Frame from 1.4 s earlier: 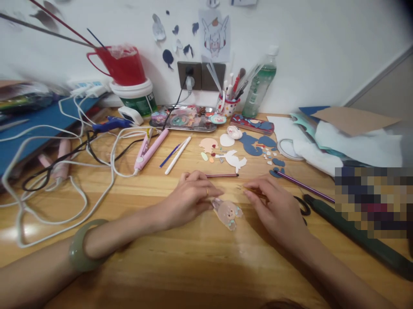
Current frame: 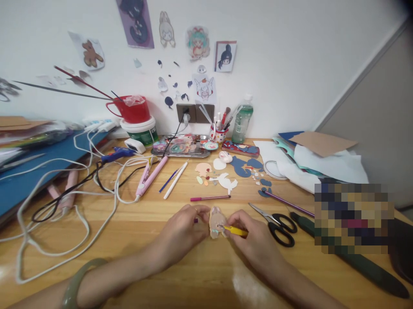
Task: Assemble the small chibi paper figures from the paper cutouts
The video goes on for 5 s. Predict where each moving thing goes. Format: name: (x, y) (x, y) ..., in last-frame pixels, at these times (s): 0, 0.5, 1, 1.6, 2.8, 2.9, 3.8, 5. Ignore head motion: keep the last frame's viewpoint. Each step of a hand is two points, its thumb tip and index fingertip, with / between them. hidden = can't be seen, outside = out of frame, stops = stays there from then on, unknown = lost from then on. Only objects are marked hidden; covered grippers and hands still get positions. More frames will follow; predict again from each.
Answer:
chibi paper figure with bunny ears: (217, 223) (218, 224) (220, 212) (220, 212) (224, 222) (224, 222) (223, 219) (222, 216)
yellow craft knife: (236, 231) (237, 229) (241, 226) (233, 215) (229, 221) (229, 221) (231, 221) (237, 214)
left hand: (205, 230)/(212, 214) (214, 238)/(209, 226) (211, 223)/(208, 211) (217, 225)/(217, 221) (217, 235)/(222, 229) (217, 235)/(223, 229) (220, 232)/(225, 225) (218, 229)/(220, 224)
right hand: (230, 230)/(229, 229) (231, 236)/(230, 234) (227, 226)/(233, 221) (243, 221)/(237, 216) (245, 225)/(234, 222) (245, 223)/(235, 220) (243, 227)/(234, 224) (246, 218)/(242, 213)

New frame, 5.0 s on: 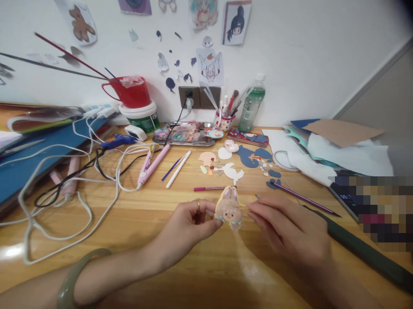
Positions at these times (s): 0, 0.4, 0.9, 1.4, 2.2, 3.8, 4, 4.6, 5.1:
chibi paper figure with bunny ears: (228, 208) (228, 208) (228, 208) (229, 208) (230, 211) (197, 168) (197, 170) (209, 182) (207, 188)
yellow craft knife: (245, 207) (243, 207) (242, 207) (243, 207) hidden hidden (231, 192) (233, 188) (232, 194)
left hand: (224, 222)/(226, 216) (224, 221)/(226, 216) (224, 221)/(225, 219) (224, 222)/(225, 218) (227, 223)/(227, 219) (200, 183)/(198, 179) (199, 182)/(199, 180) (207, 188)/(208, 187) (195, 179)/(202, 176)
right hand: (256, 211)/(251, 206) (256, 212)/(248, 208) (257, 213)/(250, 210) (257, 213)/(250, 208) (248, 215)/(239, 214) unknown

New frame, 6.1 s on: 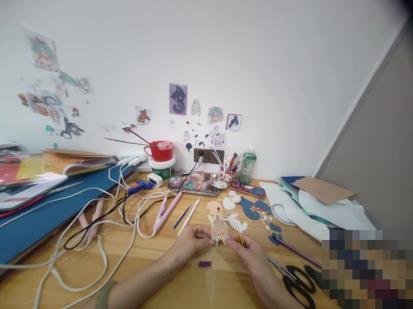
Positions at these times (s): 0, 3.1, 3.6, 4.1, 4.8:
chibi paper figure with bunny ears: (219, 230) (216, 116) (222, 239) (226, 278) (224, 276)
yellow craft knife: (241, 239) hidden (259, 231) (258, 269) (253, 258)
left hand: (219, 243)/(213, 239) (209, 118)/(209, 120) (218, 250)/(213, 249) (209, 281)/(208, 290) (205, 270)/(208, 261)

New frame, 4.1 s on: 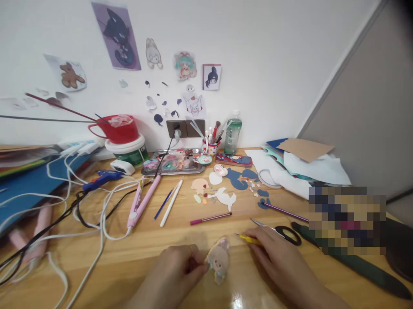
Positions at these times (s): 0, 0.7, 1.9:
yellow craft knife: (250, 239) (245, 230) hidden
white marker pen: (171, 203) (171, 203) (239, 225)
white pen cap: (163, 222) (163, 222) (202, 238)
left hand: (201, 267)/(201, 275) (195, 256)/(197, 246) (212, 238)/(208, 236)
right hand: (256, 243)/(247, 237) (248, 231)/(240, 229) (234, 221)/(223, 221)

